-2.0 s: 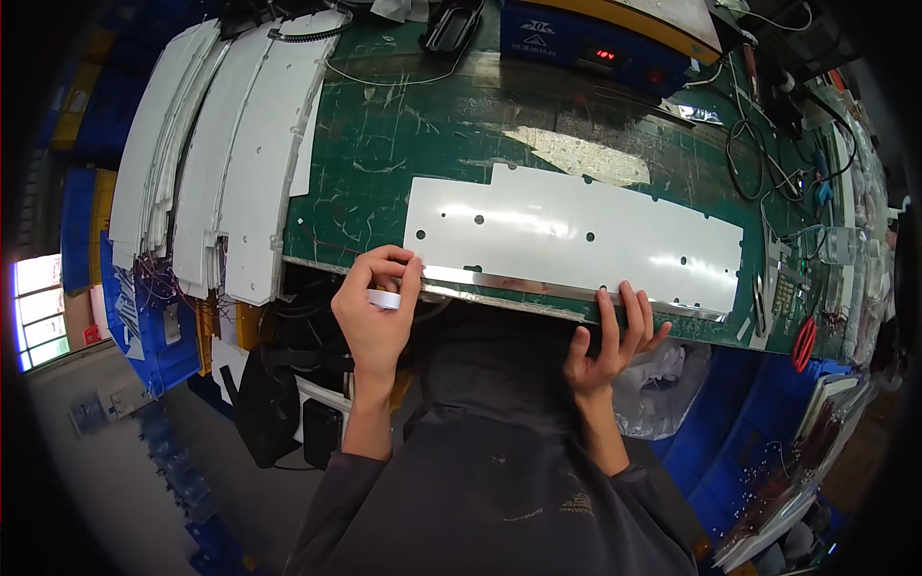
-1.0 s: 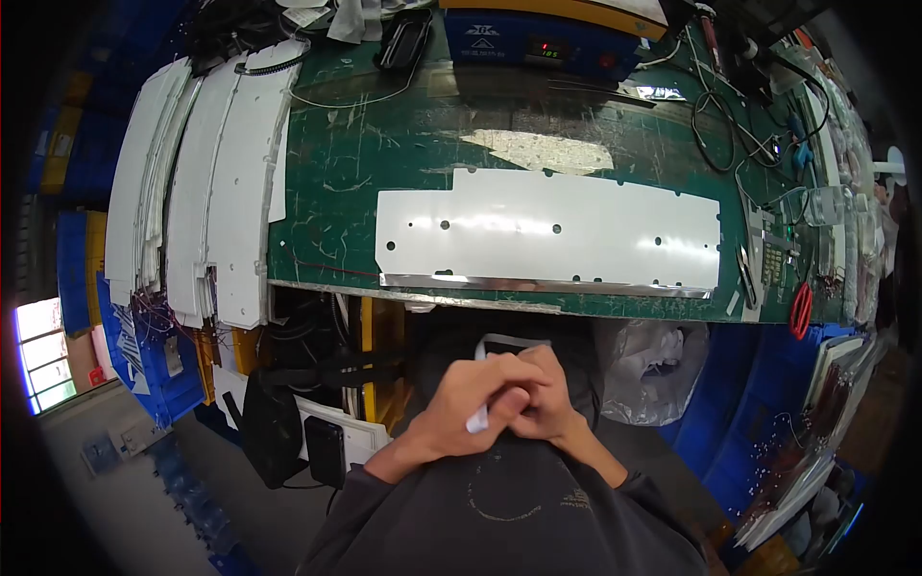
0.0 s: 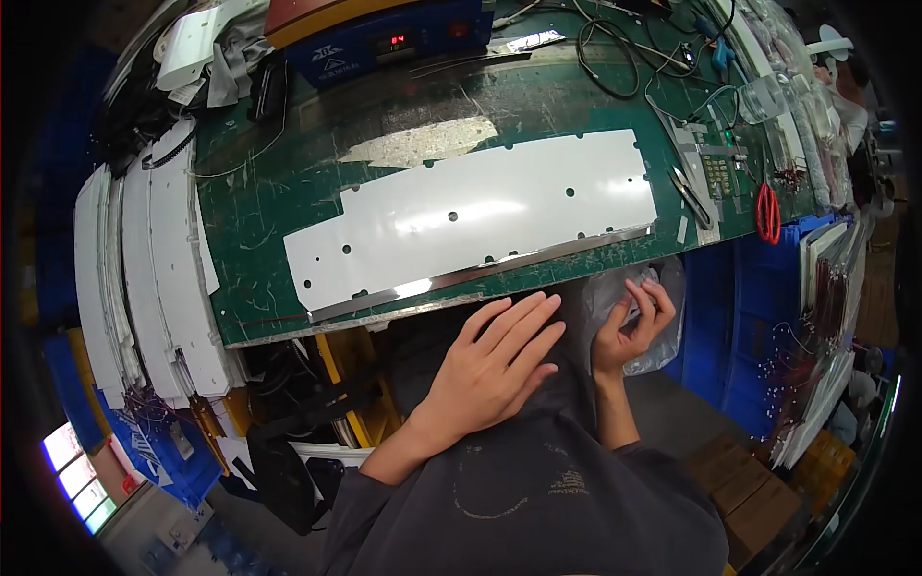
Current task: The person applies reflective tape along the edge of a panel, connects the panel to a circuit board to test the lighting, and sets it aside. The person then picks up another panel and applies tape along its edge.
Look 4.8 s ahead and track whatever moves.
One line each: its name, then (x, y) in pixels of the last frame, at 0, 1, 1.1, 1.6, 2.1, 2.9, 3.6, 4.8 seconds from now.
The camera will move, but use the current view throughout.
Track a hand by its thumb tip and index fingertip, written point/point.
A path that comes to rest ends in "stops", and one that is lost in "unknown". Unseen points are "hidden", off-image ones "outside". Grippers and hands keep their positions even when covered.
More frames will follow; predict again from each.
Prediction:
white keyboard backlight panel: (464, 219) (464, 220) (464, 218) (465, 216) (467, 212) (472, 279) (467, 306) (451, 220)
left hand: (547, 366)/(559, 326) (316, 348)/(304, 314) (327, 347)/(309, 311) (323, 335)/(310, 303) (290, 286)/(260, 250) (301, 353)/(303, 337) (374, 383)/(398, 362) (408, 274)/(374, 179)
right hand: (625, 301)/(631, 278) (478, 307)/(480, 269) (515, 292)/(519, 260) (677, 235)/(671, 221) (680, 208)/(683, 177) (683, 266)/(674, 245) (634, 327)/(619, 297) (556, 246)/(552, 200)

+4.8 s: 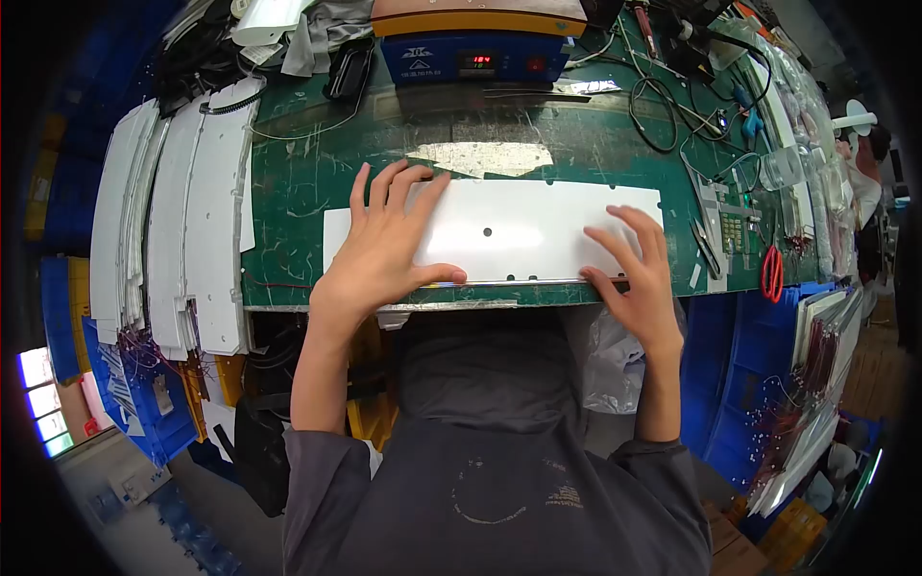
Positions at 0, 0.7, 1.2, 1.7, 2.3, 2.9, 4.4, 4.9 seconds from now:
white keyboard backlight panel: (493, 233) (486, 235) (496, 234) (495, 254) (508, 306) (496, 282) (511, 289) (414, 158)
left hand: (452, 271)/(444, 177) (423, 324)/(419, 278) (350, 321)/(340, 282) (341, 311)/(346, 299) (309, 310)/(309, 296) (530, 287)/(554, 244) (443, 270)/(446, 252) (457, 281)/(403, 209)
right hand: (589, 270)/(594, 229) (577, 305)/(583, 278) (658, 294)/(666, 274) (640, 300)/(654, 275) (691, 286)/(701, 266) (550, 304)/(552, 278) (665, 257)/(689, 231) (627, 312)/(637, 270)

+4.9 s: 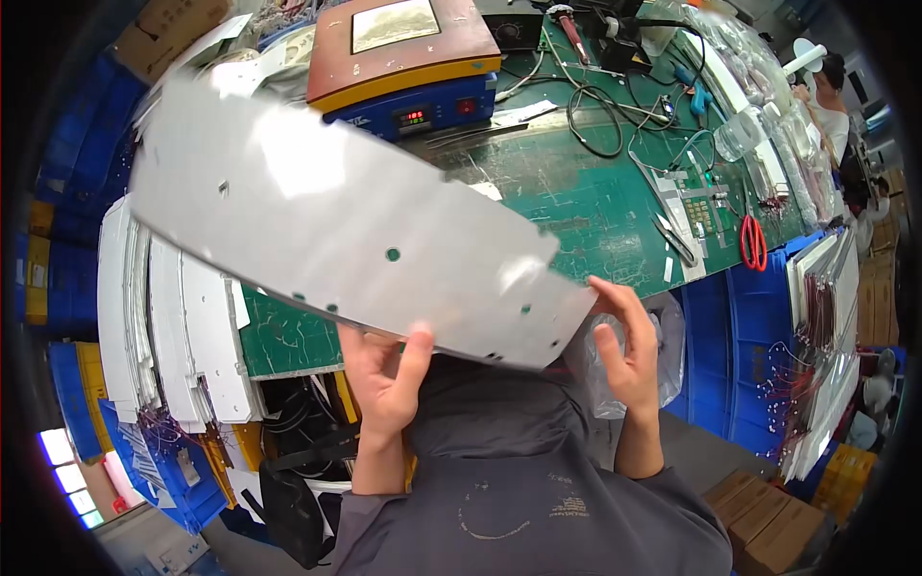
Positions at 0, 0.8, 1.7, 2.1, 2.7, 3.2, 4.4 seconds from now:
white keyboard backlight panel: (360, 230) (455, 241) (516, 204) (507, 199) (520, 210) (517, 216) (467, 217)
left hand: (418, 330)/(361, 275) (432, 304)/(422, 282) (445, 282)/(461, 266) (439, 278)/(456, 265) (462, 289)/(472, 273) (452, 282)/(462, 258) (451, 282)/(475, 270)
right hand: (592, 324)/(594, 282) (710, 259)/(711, 234) (704, 211)/(706, 205) stops

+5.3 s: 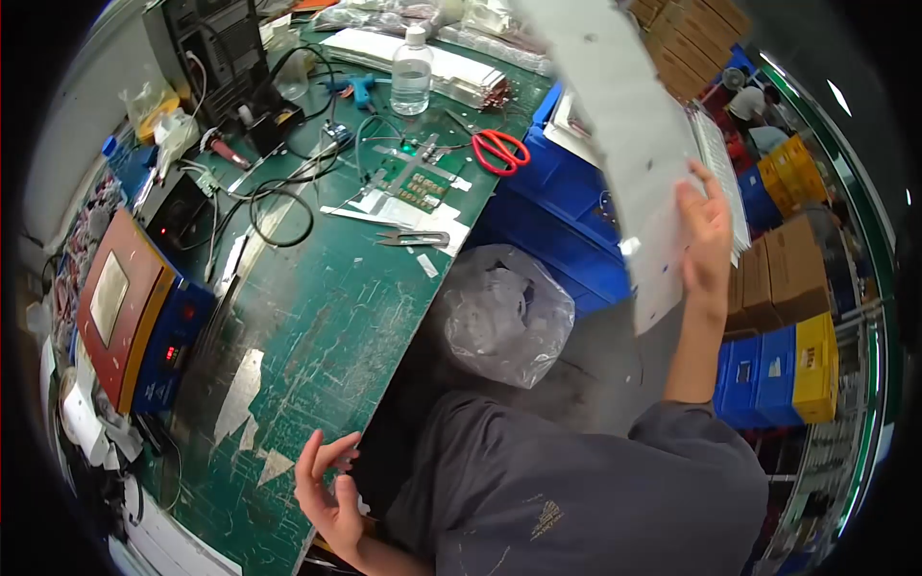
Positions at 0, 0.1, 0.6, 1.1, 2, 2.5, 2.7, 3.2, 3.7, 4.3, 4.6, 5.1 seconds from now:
white keyboard backlight panel: (634, 137) (683, 128) (704, 161) hidden hidden hidden hidden hidden hidden hidden hidden hidden
white keyboard backlight panel: hidden hidden hidden hidden outside outside outside outside (223, 508) (250, 437) (253, 430) outside
silver reflective tape strip: hidden hidden hidden hidden hidden hidden hidden outside (267, 539) (296, 456) (301, 452) (285, 481)
left hand: (346, 472)/(310, 425) (330, 463)/(304, 425) (320, 452)/(304, 423) (306, 489)/(292, 463) outside unknown
right hand: (676, 185)/(675, 163) (713, 169)/(715, 150) (701, 151)/(712, 145) (665, 139)/(663, 132) (375, 319)/(355, 311) (332, 341)/(312, 323) (330, 340)/(313, 324) (319, 419)/(295, 408) (357, 366)/(343, 368) (446, 215)/(441, 208) (429, 221)/(423, 214) (404, 238)/(395, 218)

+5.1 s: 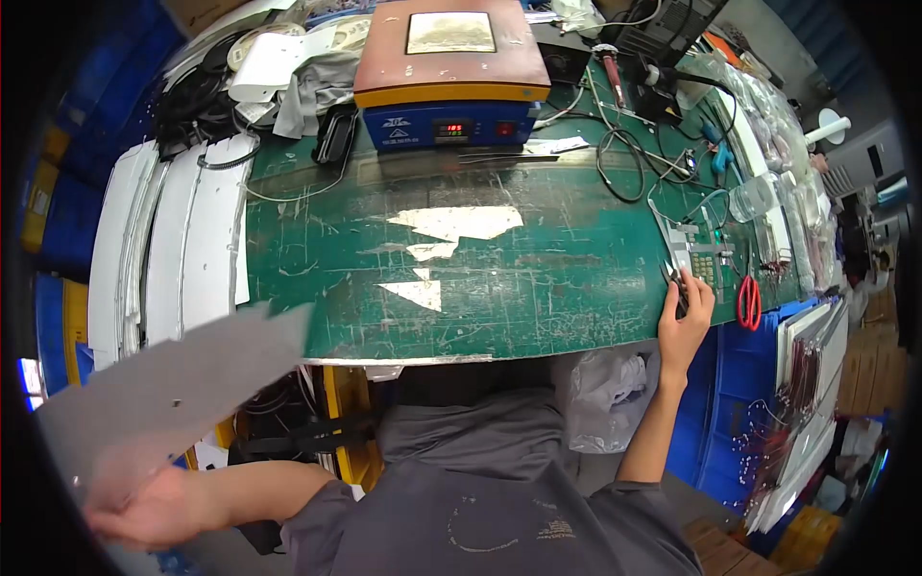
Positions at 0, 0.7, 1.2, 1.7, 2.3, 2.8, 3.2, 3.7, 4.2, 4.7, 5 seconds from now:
white keyboard backlight panel: (180, 403) (378, 283) (438, 290) (441, 290) (441, 291) (441, 291) (441, 291) (441, 291) (440, 290) (480, 298) (494, 307)
thin flat metal blade tool: (660, 230) (665, 264) (638, 319) (634, 310) (634, 312) (636, 307) (634, 306) (634, 283) (642, 262) stops
silver reflective tape strip: (419, 314) (361, 318) (436, 335) (442, 334) (444, 334) (444, 334) (444, 334) (444, 334) (444, 334) (480, 350) (495, 356)
right hand: (676, 286)/(685, 269) (662, 287)/(660, 280) (600, 310)/(609, 306) (596, 311)/(612, 298) (596, 309)/(610, 299) (601, 305)/(614, 297) (597, 303)/(610, 297) (606, 301)/(609, 280) (580, 318)/(591, 300) (619, 331)/(627, 327) (626, 344)/(633, 345)

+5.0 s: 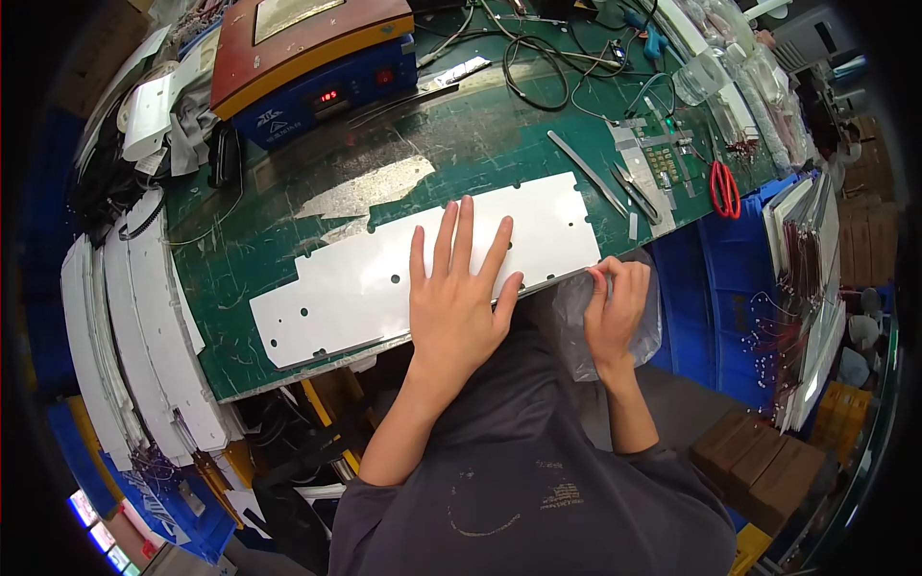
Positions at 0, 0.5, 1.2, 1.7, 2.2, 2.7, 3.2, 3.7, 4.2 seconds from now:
white keyboard backlight panel: (425, 272) (425, 272) (417, 273) (410, 282) (397, 288) stops
silver reflective tape strip: (447, 323) (513, 318) (512, 312) (343, 372) (362, 356) (270, 403) (303, 453) (424, 430) (396, 322)
left hand: (515, 275)/(510, 219) (512, 270)/(509, 217) (501, 335)/(487, 335) (261, 434)/(253, 438) (381, 367)/(364, 342) (225, 432)/(223, 435) (258, 470)/(214, 470) (454, 451)/(396, 401) (293, 362)/(258, 348)
right hand: (592, 268)/(601, 267) (480, 383)/(487, 381) (537, 291)/(538, 268) (541, 294)/(540, 267) (427, 342)/(414, 321) (414, 339)/(411, 320) (406, 380)/(393, 349) (423, 424)/(413, 429) (393, 341)/(384, 288)

